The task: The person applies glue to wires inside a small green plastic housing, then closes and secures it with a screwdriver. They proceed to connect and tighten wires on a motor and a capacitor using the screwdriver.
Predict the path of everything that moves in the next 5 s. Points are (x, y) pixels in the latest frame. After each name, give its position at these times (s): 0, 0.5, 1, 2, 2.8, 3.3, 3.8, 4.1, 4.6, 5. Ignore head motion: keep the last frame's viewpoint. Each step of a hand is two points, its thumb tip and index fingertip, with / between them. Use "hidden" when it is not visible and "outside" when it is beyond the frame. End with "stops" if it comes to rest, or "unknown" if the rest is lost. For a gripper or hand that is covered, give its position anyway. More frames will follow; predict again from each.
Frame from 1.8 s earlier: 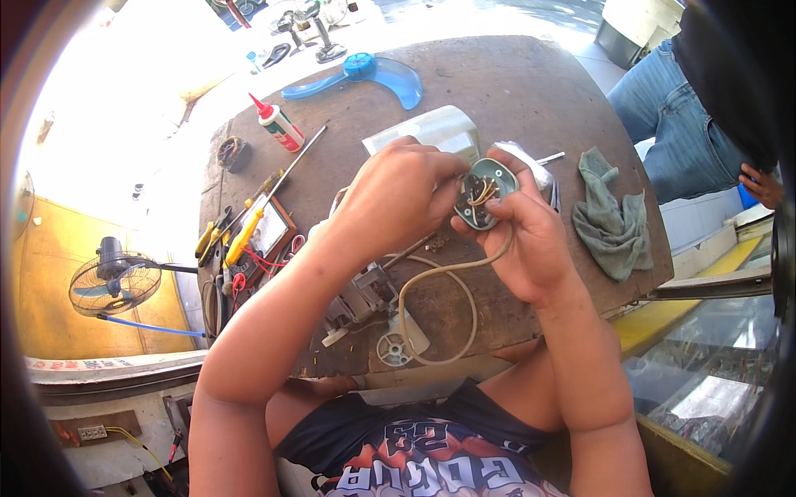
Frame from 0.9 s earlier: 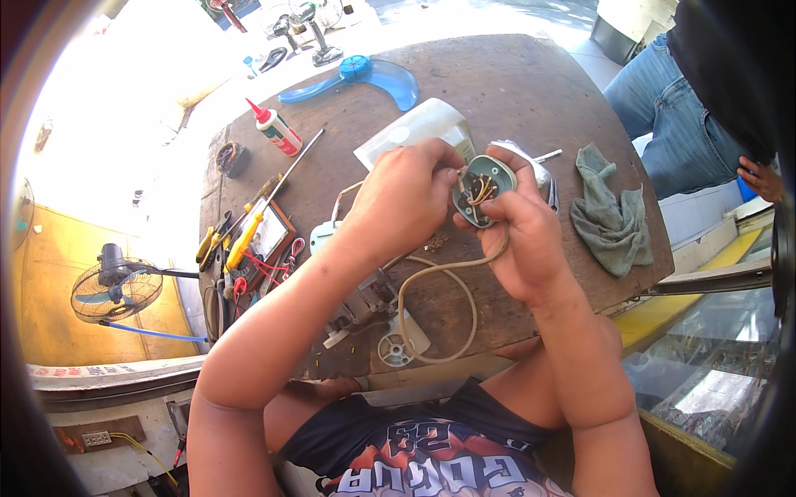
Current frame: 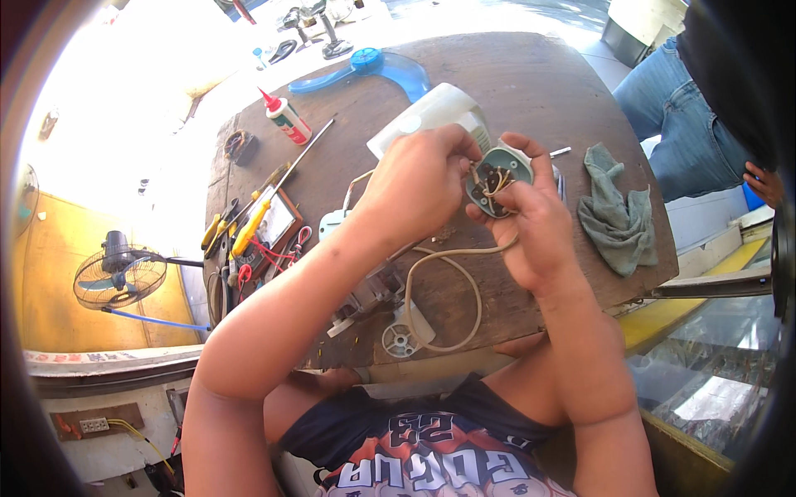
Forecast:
green switch housing with wires and cord: (498, 181) (489, 180) (491, 179) (482, 186) stops
green plastic housing cover: (333, 225) (335, 230) (327, 206) (442, 169) (446, 169) (450, 171) (468, 178) (469, 184) (462, 187) (459, 190)
left hand: (465, 161)/(466, 151) (327, 227)/(339, 197) (319, 215)/(338, 184) (440, 211)/(435, 142) (445, 205)/(448, 149) (448, 205)/(448, 146) (473, 220)/(460, 149) (473, 224)/(464, 152) (466, 235)/(462, 150) (456, 241)/(456, 152)
right hand: (502, 192)/(502, 140) (500, 191)/(487, 139) (502, 191)/(488, 137) (490, 198)/(478, 143) (486, 199)/(476, 144) (485, 197)/(475, 146) (488, 190)/(479, 150) (500, 173)/(473, 149) (489, 211)/(468, 148) (485, 218)/(460, 150)

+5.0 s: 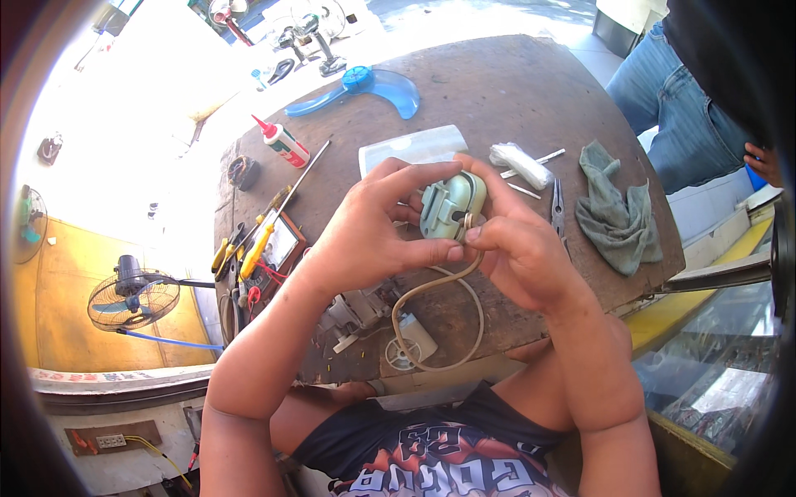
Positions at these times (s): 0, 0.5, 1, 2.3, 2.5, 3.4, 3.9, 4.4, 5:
green switch housing with wires and cord: (473, 199) (475, 196) (471, 203) (457, 200) (456, 206) (455, 210) (457, 208) (453, 215) (464, 213)
green plastic housing cover: (445, 206) (443, 203) (443, 210) (427, 206) (429, 209) (428, 211) (429, 207) (427, 212) (440, 212)
left hand: (449, 255)/(445, 167) (457, 254)/(449, 163) (456, 260)/(443, 175) (438, 247)/(423, 166) (438, 249)/(424, 169) (437, 248)/(424, 167) (438, 248)/(424, 163) (435, 251)/(425, 170) (435, 250)/(432, 174)
right hand: (474, 231)/(449, 164) (471, 222)/(453, 162) (459, 225)/(454, 166) (436, 241)/(440, 165) (437, 241)/(439, 167) (434, 240)/(440, 172) (433, 241)/(443, 168) (428, 250)/(441, 174) (424, 245)/(452, 173)

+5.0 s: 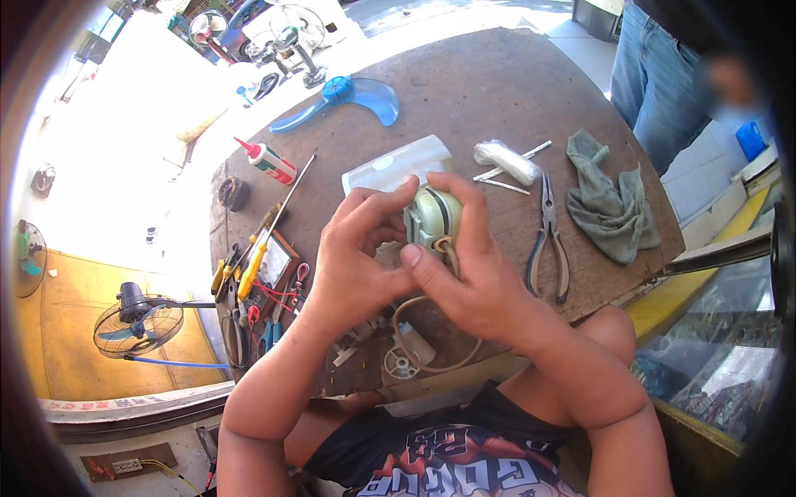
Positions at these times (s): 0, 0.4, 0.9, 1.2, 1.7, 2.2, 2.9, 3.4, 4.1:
green switch housing with wires and cord: (448, 219) (454, 213) (455, 212) (459, 210) (461, 215) (456, 221) (465, 218) (447, 210) (440, 218)
green plastic housing cover: (424, 220) (428, 214) (428, 219) (431, 217) (433, 220) (428, 222) (448, 224) (419, 215) (415, 225)
pale plastic fan body casing: (397, 166) (397, 166) (397, 166) (397, 166) (397, 166) (394, 173) (399, 175) (367, 199) (378, 202)
left hand: (423, 258)/(413, 181) (437, 252)/(418, 178) (451, 263)/(426, 179) (450, 263)/(422, 178) (443, 262)/(424, 185) (426, 263)/(458, 190) (435, 251)/(462, 175) (430, 262)/(425, 152) (424, 269)/(420, 167)
right hand: (410, 255)/(433, 179) (420, 240)/(438, 176) (451, 247)/(432, 173) (456, 248)/(436, 173) (428, 253)/(441, 173) (419, 243)/(434, 174) (427, 247)/(450, 173) (474, 196)/(425, 160) (445, 225)/(426, 167)

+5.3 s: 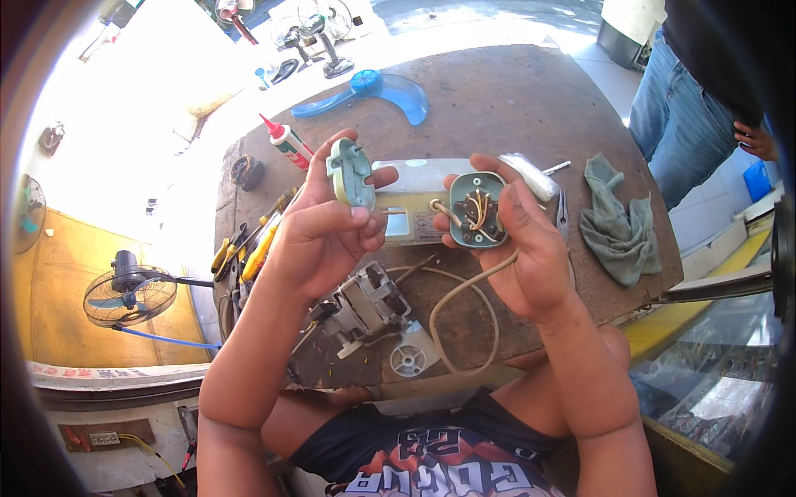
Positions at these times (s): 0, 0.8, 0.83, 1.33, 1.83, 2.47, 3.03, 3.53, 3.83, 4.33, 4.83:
green switch housing with wires and cord: (478, 209) (481, 214) (482, 214) (496, 213) (492, 213) (494, 206) (503, 201) (505, 200) (508, 199) (505, 200) (492, 211)
green plastic housing cover: (352, 175) (381, 181) (383, 182) (465, 214) (470, 213) (498, 203) (507, 197) (509, 196) (511, 195) (508, 196) (499, 205)
left hand: (357, 188)/(350, 130) (328, 170)/(394, 135) (328, 174)/(401, 136) (444, 258)/(479, 172) (456, 253)/(485, 180) (427, 225)/(429, 143) (435, 207)/(440, 182) (477, 211)/(464, 185) (480, 222)/(463, 204) (475, 215)/(463, 195) (459, 234)/(451, 188)
right hand: (516, 180)/(473, 162) (515, 186)/(473, 166) (514, 186)/(474, 165) (531, 174)/(478, 157) (525, 179)/(475, 157) (520, 181)/(491, 155) (539, 171)/(499, 149) (543, 170)/(507, 157) (549, 168)/(506, 153) (529, 175)/(506, 152) (510, 192)/(500, 157)

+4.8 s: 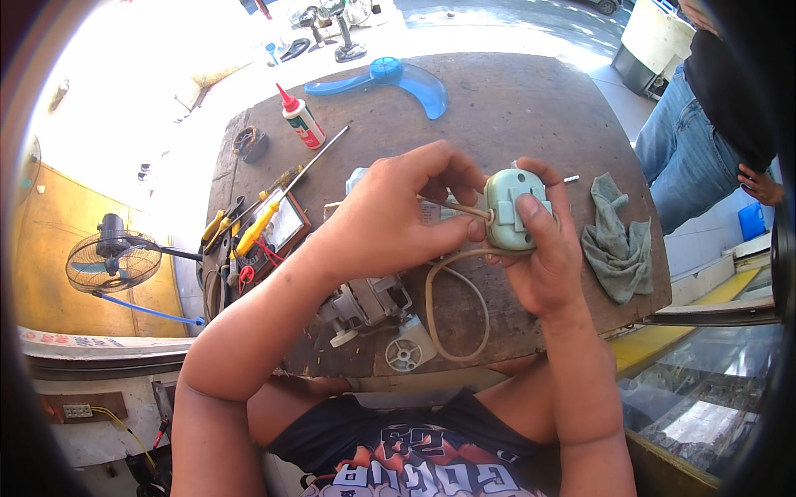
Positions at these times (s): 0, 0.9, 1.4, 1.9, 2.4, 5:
green switch housing with wires and cord: (509, 214) (503, 220) (500, 226) (499, 237) (496, 242) (489, 215)
green plastic housing cover: (516, 209) (512, 213) (500, 219) (501, 210) stops
pale plastic fan body casing: (398, 199) (398, 199) (390, 186) (386, 187) (382, 188) (406, 200)
left hand: (476, 232)/(472, 186) (483, 237)/(489, 188) (488, 266)/(500, 178) (497, 231)/(485, 187) (485, 248)/(481, 182) unknown
right hand: (531, 198)/(521, 162) (522, 194)/(505, 174) (513, 195)/(498, 178) (540, 182)/(475, 191) (527, 193)/(489, 187) (495, 205)/(494, 193)

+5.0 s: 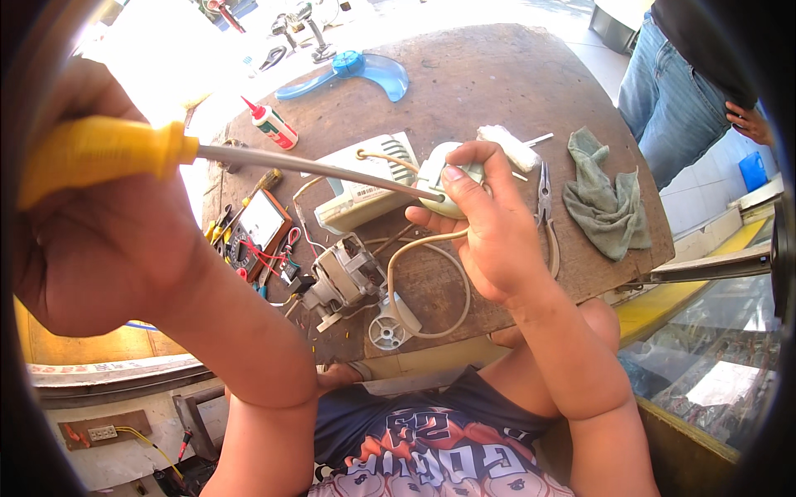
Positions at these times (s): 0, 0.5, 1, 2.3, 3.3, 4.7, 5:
green switch housing with wires and cord: (445, 181) (444, 182) (440, 185) (436, 190) (462, 172) (455, 180) (458, 178)
green plastic housing cover: (453, 178) (450, 180) (449, 182) stops
long yellow-handled screwdriver: hidden (241, 128) (263, 80) (266, 201) (343, 308) (338, 311) (361, 316)
right hand: (450, 170)/(448, 158) (450, 170)/(448, 159) (443, 177)/(445, 162) (430, 188)/(432, 168) (445, 200)/(448, 136) (445, 205)/(442, 142) (441, 208)/(444, 142)

